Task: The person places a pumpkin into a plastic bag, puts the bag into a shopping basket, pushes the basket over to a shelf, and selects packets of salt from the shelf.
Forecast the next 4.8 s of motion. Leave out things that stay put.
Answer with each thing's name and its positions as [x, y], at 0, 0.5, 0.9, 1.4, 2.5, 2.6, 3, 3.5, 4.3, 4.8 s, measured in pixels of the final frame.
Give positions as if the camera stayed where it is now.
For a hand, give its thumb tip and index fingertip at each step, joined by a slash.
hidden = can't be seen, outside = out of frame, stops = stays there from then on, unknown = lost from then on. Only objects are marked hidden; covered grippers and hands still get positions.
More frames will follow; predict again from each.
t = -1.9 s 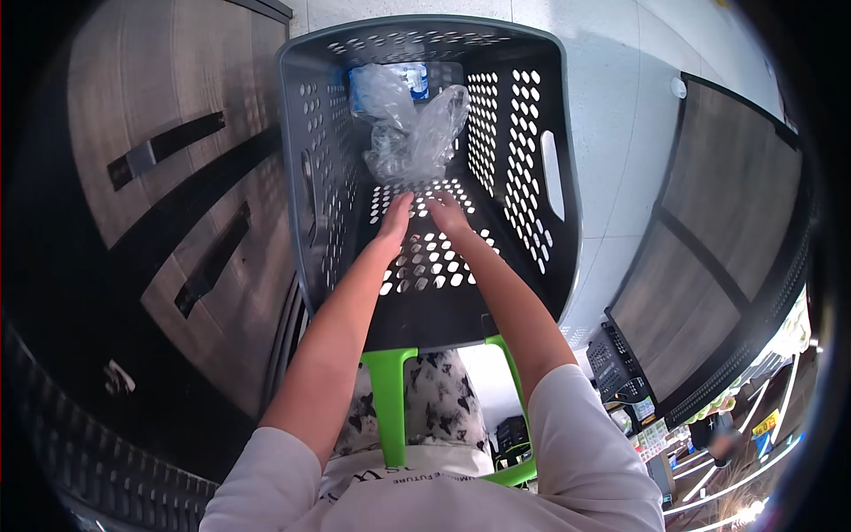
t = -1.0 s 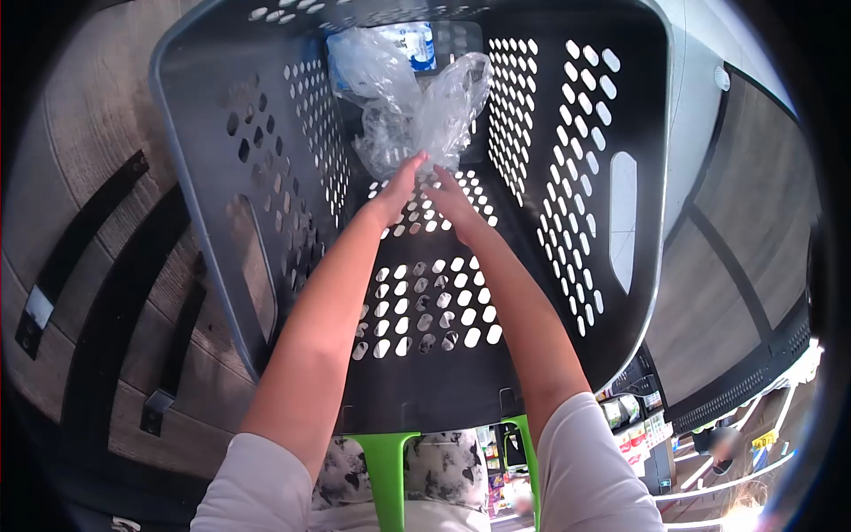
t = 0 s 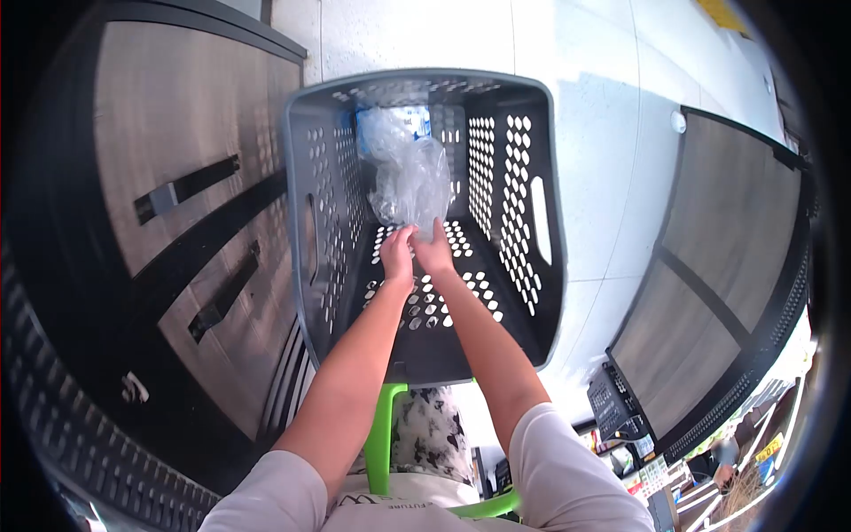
clear plastic bag: [424, 184] [464, 169] [339, 364] outside outside outside outside outside outside outside
left hand: [407, 227]/[415, 227] [397, 277]/[402, 265] outside outside outside outside outside outside outside outside
right hand: [411, 237]/[439, 218] [403, 354]/[442, 294] outside outside outside outside outside outside outside outside

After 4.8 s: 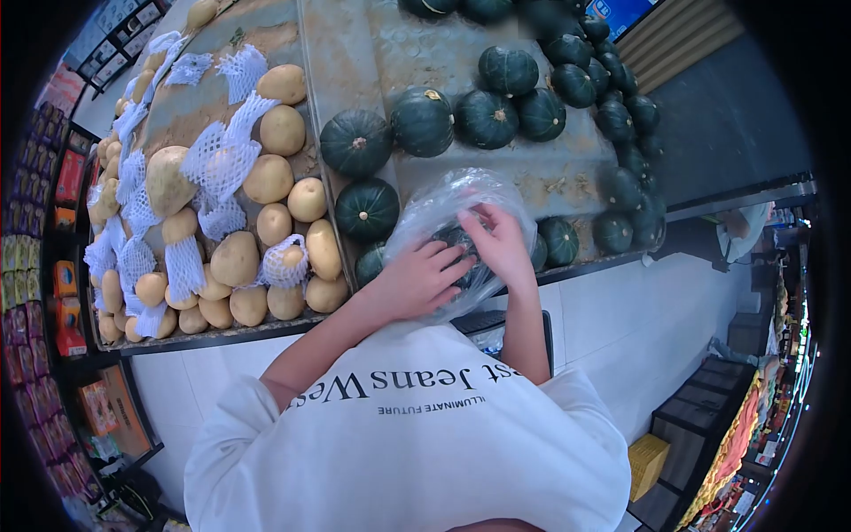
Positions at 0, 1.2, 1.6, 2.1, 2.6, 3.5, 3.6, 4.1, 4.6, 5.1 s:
clear plastic bag: [460, 237] [431, 261] stops
dark green pumpkin: [367, 209] [368, 206] [375, 204] [379, 204] [365, 214] [346, 214] [351, 212] [371, 209] [371, 203] [383, 192]
left hand: [454, 294]/[472, 262] [391, 240]/[354, 189] [395, 231]/[349, 182] [398, 221]/[348, 187] [401, 252]/[320, 185] [376, 248]/[309, 183] [383, 250]/[317, 180] [391, 243]/[343, 175] [392, 235]/[350, 170] [396, 234]/[358, 162]
right hand: [463, 215]/[461, 201] [385, 206]/[392, 183] [383, 227]/[399, 189] [360, 279]/[370, 221] [459, 252]/[470, 190] [417, 207]/[454, 120] [393, 235]/[418, 140] [342, 391]/[300, 327] [386, 303]/[393, 220] [368, 296]/[352, 224]

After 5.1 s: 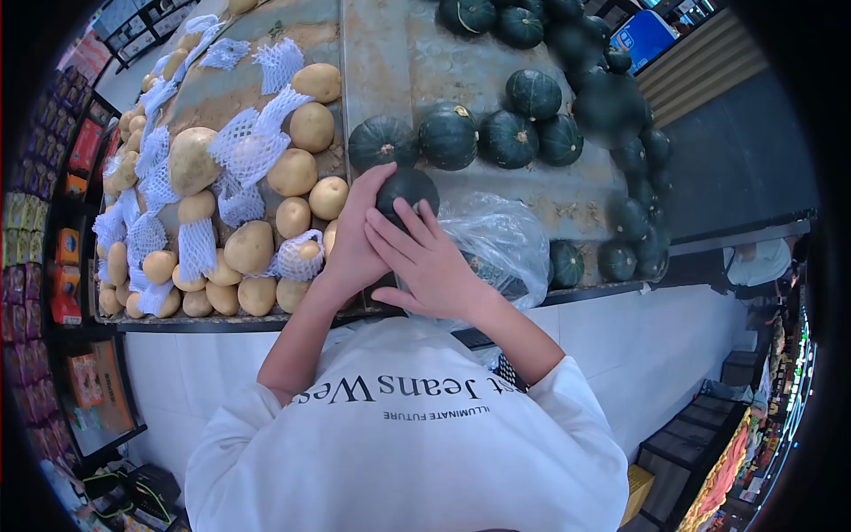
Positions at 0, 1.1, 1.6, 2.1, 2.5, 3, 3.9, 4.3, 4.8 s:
dark green pumpkin: [407, 198] [389, 202] [410, 194] [399, 191] [405, 192] [419, 199] stops
left hand: [416, 239]/[389, 165] [327, 182]/[400, 177] [352, 174]/[437, 185] [346, 172]/[427, 172] [367, 180]/[443, 190] [381, 180]/[456, 197] [376, 180]/[450, 188] unknown
right hand: [385, 295]/[377, 224] [498, 187]/[480, 135] [484, 188]/[504, 137] [431, 239]/[490, 154] [516, 216]/[559, 162] [447, 203]/[499, 143] [412, 234]/[478, 159] unknown

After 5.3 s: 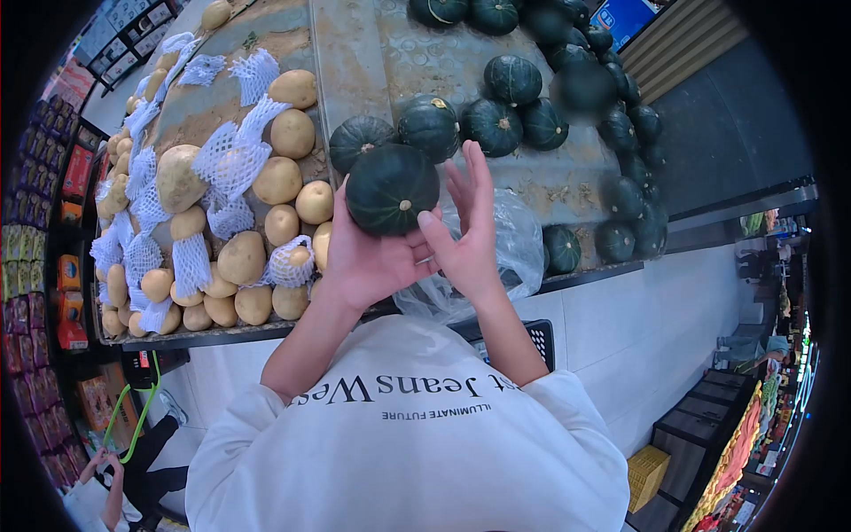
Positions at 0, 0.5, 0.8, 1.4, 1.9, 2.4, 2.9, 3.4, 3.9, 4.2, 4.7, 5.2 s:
dark green pumpkin: [392, 190] [398, 193] [397, 190] [396, 193] [393, 194] [398, 193] [400, 194] [404, 196] [405, 195] [405, 196] [408, 196] [426, 206]
left hand: [351, 178]/[428, 184] [353, 178]/[426, 179] [355, 177]/[428, 180] [354, 180]/[433, 186] [351, 181]/[430, 185] [353, 180]/[432, 184] [357, 181]/[436, 189] [358, 181]/[438, 190] [359, 180]/[440, 190] [359, 181]/[436, 190] [362, 180]/[435, 185] [379, 184]/[445, 197]
right hand: [424, 217]/[473, 148] [402, 221]/[456, 147] [417, 219]/[471, 152] [428, 222]/[488, 153] [419, 226]/[474, 153] unknown

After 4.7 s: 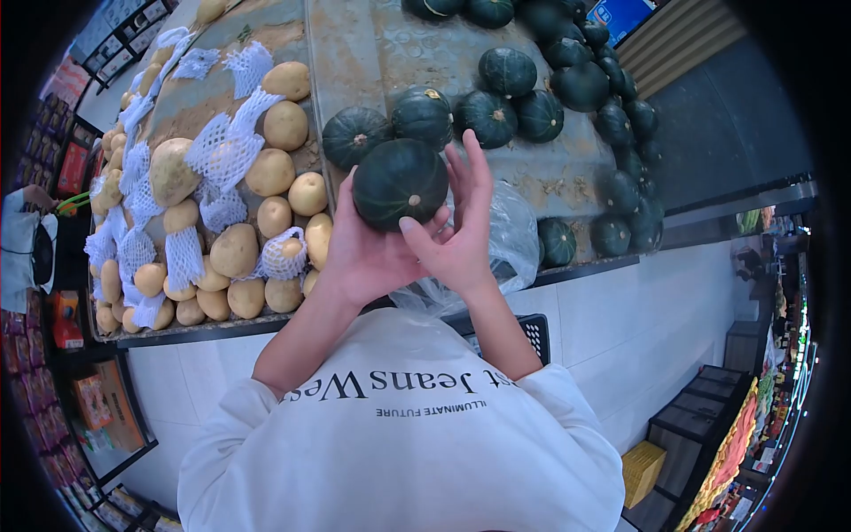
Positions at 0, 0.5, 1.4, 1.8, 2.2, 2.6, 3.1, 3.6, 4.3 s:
clear plastic bag: [495, 243] [495, 243] [495, 243] [495, 243] [495, 243] [495, 243] [495, 243] [486, 198] [476, 194]
dark green pumpkin: [400, 185] [418, 194] [478, 239] [463, 216] [467, 207] [468, 206] [470, 195] stops
left hand: [354, 169]/[428, 174] [370, 172]/[438, 186] [479, 230]/[467, 200] [471, 215]/[456, 183] [468, 219]/[458, 181] [457, 217]/[455, 181] [402, 244]/[391, 192] [423, 261]/[436, 202] [413, 251]/[429, 229]
right hand: [406, 222]/[472, 142] [438, 247]/[485, 168] [463, 266]/[526, 209] [461, 242]/[501, 179] [464, 236]/[496, 177] [465, 240]/[488, 193] [520, 254]/[567, 217] [438, 281]/[453, 231] [443, 275]/[451, 237]

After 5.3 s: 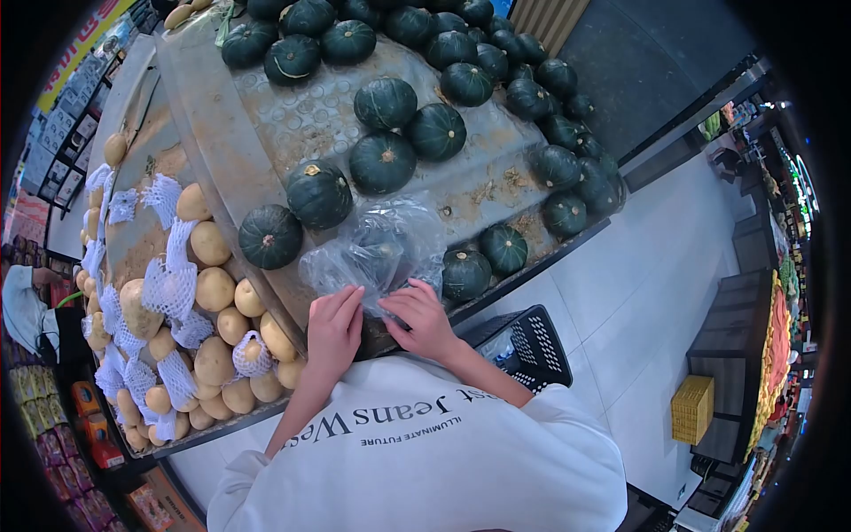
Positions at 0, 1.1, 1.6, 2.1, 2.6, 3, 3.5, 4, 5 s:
clear plastic bag: [374, 255] [376, 254] [375, 255] [376, 255] [373, 256] [375, 253] [382, 257] [379, 280] [468, 405]
dark green pumpkin: [380, 251] [380, 251] [380, 251] [380, 251] [380, 251] [380, 251] [380, 251] [401, 272] hidden
left hand: [358, 310]/[359, 290] [358, 314]/[359, 292] [358, 315]/[359, 293] [357, 315]/[359, 294] [361, 317]/[364, 301] [363, 316]/[370, 304] [388, 319]/[326, 263] [403, 297]/[388, 260] [456, 429]/[470, 408]
right hand: [390, 322]/[383, 303] [388, 322]/[381, 305] [388, 323]/[381, 306] [388, 323]/[381, 306] [390, 323]/[384, 308] [382, 320]/[382, 266] [392, 263]/[384, 273] [342, 394]/[331, 370] [442, 401]/[454, 358]

